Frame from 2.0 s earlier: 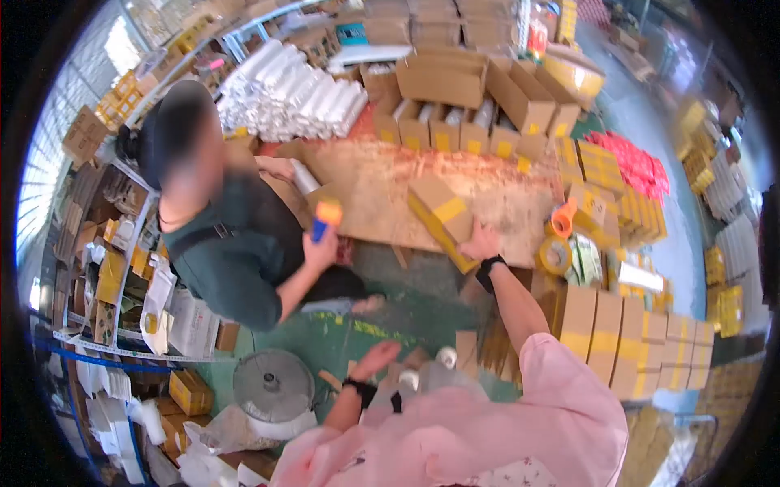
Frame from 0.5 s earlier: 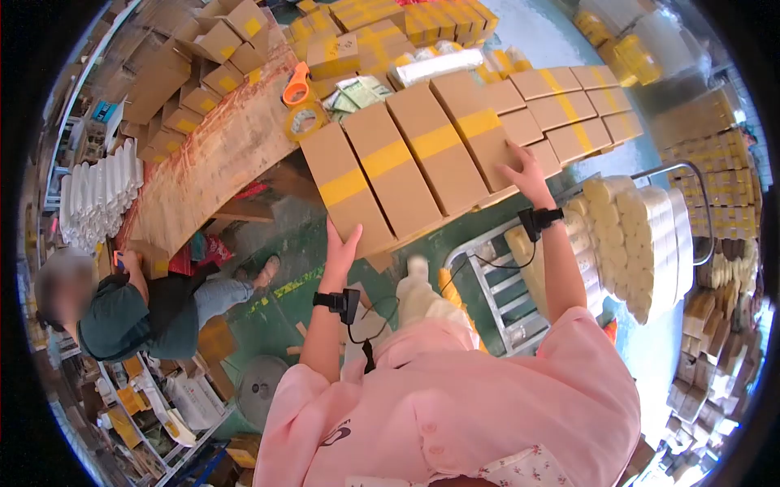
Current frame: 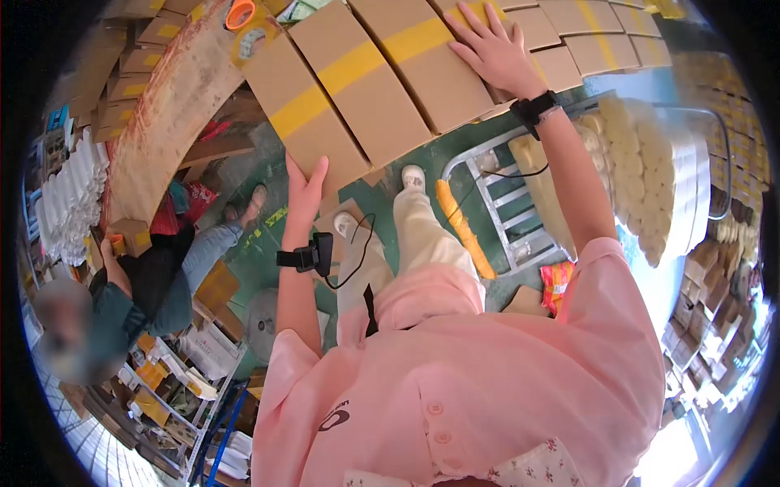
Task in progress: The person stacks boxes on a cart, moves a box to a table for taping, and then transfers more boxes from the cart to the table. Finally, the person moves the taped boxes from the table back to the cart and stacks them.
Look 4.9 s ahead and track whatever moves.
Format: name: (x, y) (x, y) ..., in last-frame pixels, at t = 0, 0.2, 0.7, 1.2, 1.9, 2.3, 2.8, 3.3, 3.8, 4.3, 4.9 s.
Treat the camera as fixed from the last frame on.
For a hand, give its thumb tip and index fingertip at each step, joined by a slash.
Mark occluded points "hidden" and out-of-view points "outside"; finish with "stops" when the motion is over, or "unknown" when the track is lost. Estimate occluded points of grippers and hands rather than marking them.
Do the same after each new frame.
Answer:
cardboard box with yellow tape: (497, 30) (485, 35) (399, 34) stops
left hand: (324, 159)/(301, 140) (324, 159)/(301, 139) (297, 180)/(290, 158) (238, 273)/(236, 264) (247, 300)/(251, 298) (252, 310)/(256, 308) (265, 303)/(267, 303) (244, 290)/(250, 289) (261, 293)/(266, 292) (256, 293)/(262, 293) (265, 295)/(271, 296)
right hand: (459, 43)/(456, 12) (451, 50)/(452, 17) (464, 108)/(474, 83) (381, 273)/(386, 272) (336, 249)/(342, 253) (324, 243)/(326, 243) (322, 246)/(323, 248) (338, 215)/(344, 215) (332, 206)/(340, 206) (319, 205)/(327, 198) (331, 200)/(341, 198)

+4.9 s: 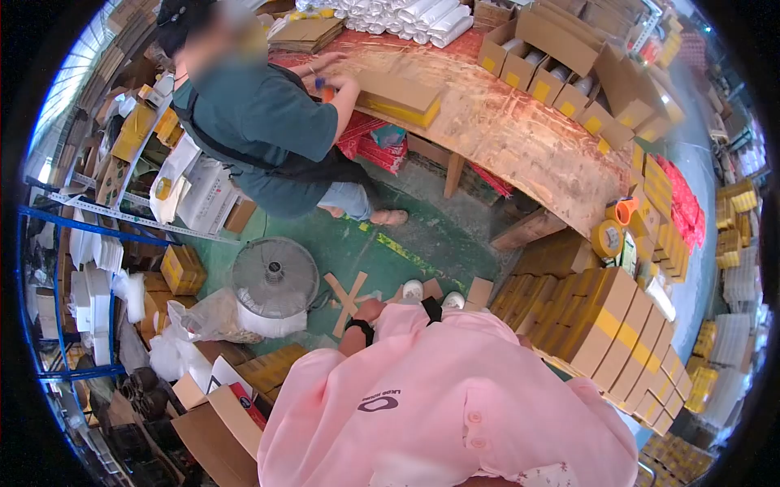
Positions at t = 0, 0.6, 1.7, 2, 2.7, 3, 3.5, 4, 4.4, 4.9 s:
right hand: (510, 337)/(510, 341) (504, 328)/(507, 332) (502, 316)/(503, 318) (499, 323)/(503, 325) (503, 328)/(503, 332) (504, 330)/(502, 336) (499, 322)/(501, 327) (496, 317)/(502, 323) stops

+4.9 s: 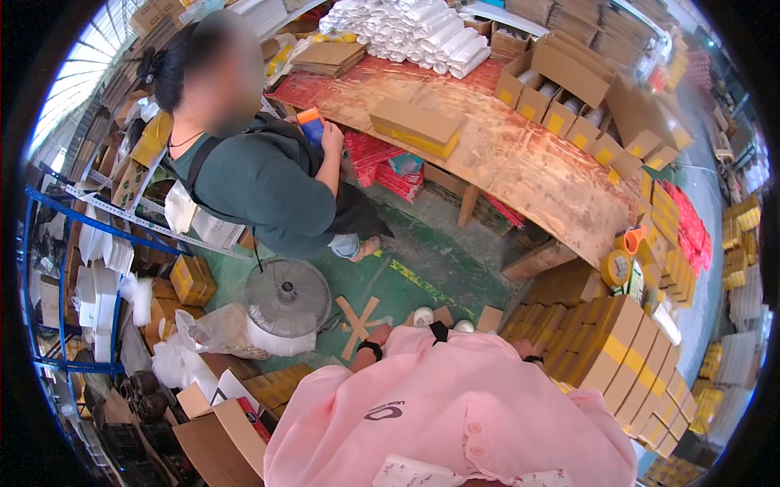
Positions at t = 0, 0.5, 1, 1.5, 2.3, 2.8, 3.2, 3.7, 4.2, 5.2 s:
left hand: (396, 332)/(391, 334) (395, 330)/(389, 330) (397, 320)/(393, 321) (424, 302)/(419, 300) (597, 333)/(587, 328) (600, 368)/(591, 354) (612, 347)/(606, 333) (618, 343)/(611, 346) (619, 347)/(610, 344) (612, 358)/(597, 335)
right hand: (513, 344)/(514, 347) (516, 343)/(517, 347) (520, 338)/(517, 343) (507, 387)/(506, 390) (606, 419)/(605, 418) (617, 427)/(617, 431) (651, 420)/(656, 419) (658, 404)/(666, 392) (655, 406)/(664, 391) (645, 413)/(659, 401)

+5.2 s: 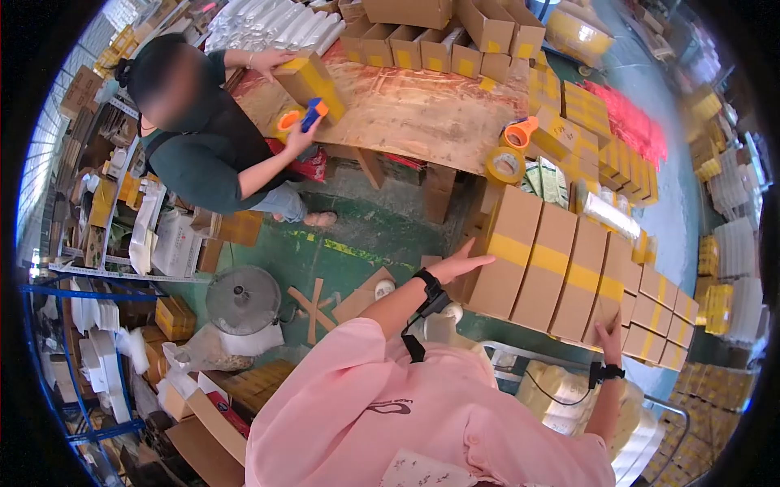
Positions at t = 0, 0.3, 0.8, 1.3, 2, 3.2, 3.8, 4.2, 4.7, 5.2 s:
cardboard box with yellow tape: (310, 85) (310, 85) (310, 85) (310, 85) (310, 85) (392, 132) (415, 241) (537, 321) (618, 368) (639, 303)
left hand: (493, 258)/(478, 239) (426, 243)/(413, 236) (292, 248)/(295, 254) (277, 266)/(283, 270) (331, 212)/(332, 210) (358, 176)/(359, 174) (375, 250)/(402, 251) (528, 345)/(542, 329) (602, 368)/(609, 334) (516, 255)/(495, 245)
right hand: (599, 323)/(617, 306) (599, 333)/(616, 325) (394, 284)/(396, 278) (370, 260)/(373, 256) (419, 198)/(422, 196) (389, 146)/(406, 111) (379, 326)/(435, 292) (529, 387)/(590, 365) (607, 410)/(616, 387) (641, 329)/(636, 321)

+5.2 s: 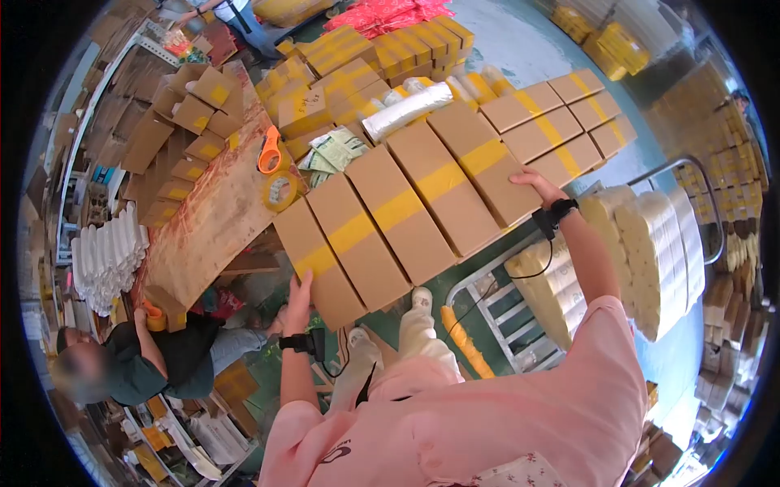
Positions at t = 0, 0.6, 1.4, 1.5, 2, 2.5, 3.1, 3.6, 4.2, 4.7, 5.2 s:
left hand: (310, 272)/(303, 272) (314, 273)/(313, 266) (277, 371)/(277, 363) (270, 383)/(270, 377) (286, 408)/(289, 412) (286, 408)/(293, 413) (290, 404)/(296, 409) (288, 404)/(294, 409) (285, 401)/(292, 405) (286, 400)/(294, 404) (276, 402)/(283, 403)
right hand: (516, 177)/(510, 170) (507, 183)/(501, 166) (326, 360)/(319, 354) (293, 378)/(288, 374) (291, 372)/(292, 368) (340, 338)/(346, 338) (370, 334)/(376, 332) (354, 345)/(360, 346) (358, 344)/(362, 345) (360, 340)/(365, 341) (336, 341)/(340, 344)

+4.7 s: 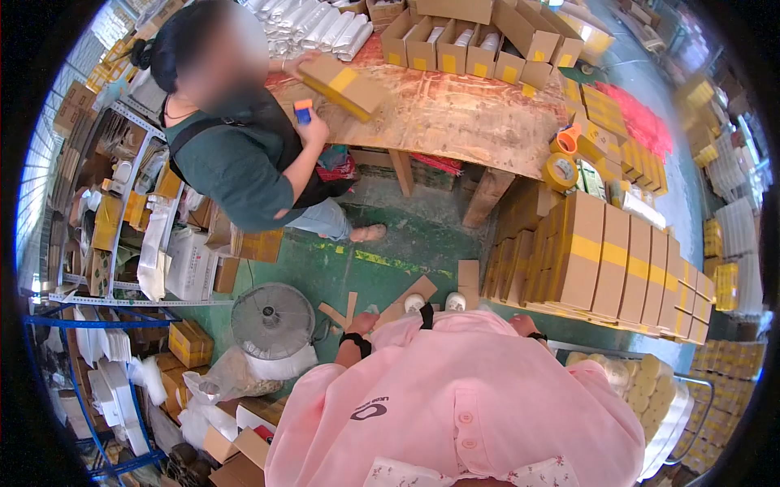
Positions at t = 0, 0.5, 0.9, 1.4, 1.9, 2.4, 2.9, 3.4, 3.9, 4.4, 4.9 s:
cardboard box with yellow tape: (342, 85) (342, 85) (342, 85) (471, 115) (443, 149) (473, 230) (663, 345) (706, 295) (687, 289) stops
left hand: (378, 315)/(374, 323) (377, 310)/(376, 315) (378, 289)/(377, 289) (433, 239)/(427, 239) (427, 184)/(425, 189) (462, 252)/(483, 247) (605, 330)/(611, 289) (604, 253)/(593, 237) (598, 252)/(580, 229) stops
right hand: (509, 322)/(507, 326) (504, 308)/(502, 312) (495, 249)/(498, 241) (505, 124)/(498, 87) (456, 163)/(478, 146) (487, 323)/(536, 278) (641, 400)/(645, 386) (692, 329)/(688, 325) (685, 322)/(681, 318) (682, 247)/(679, 241) (680, 249)/(678, 242)

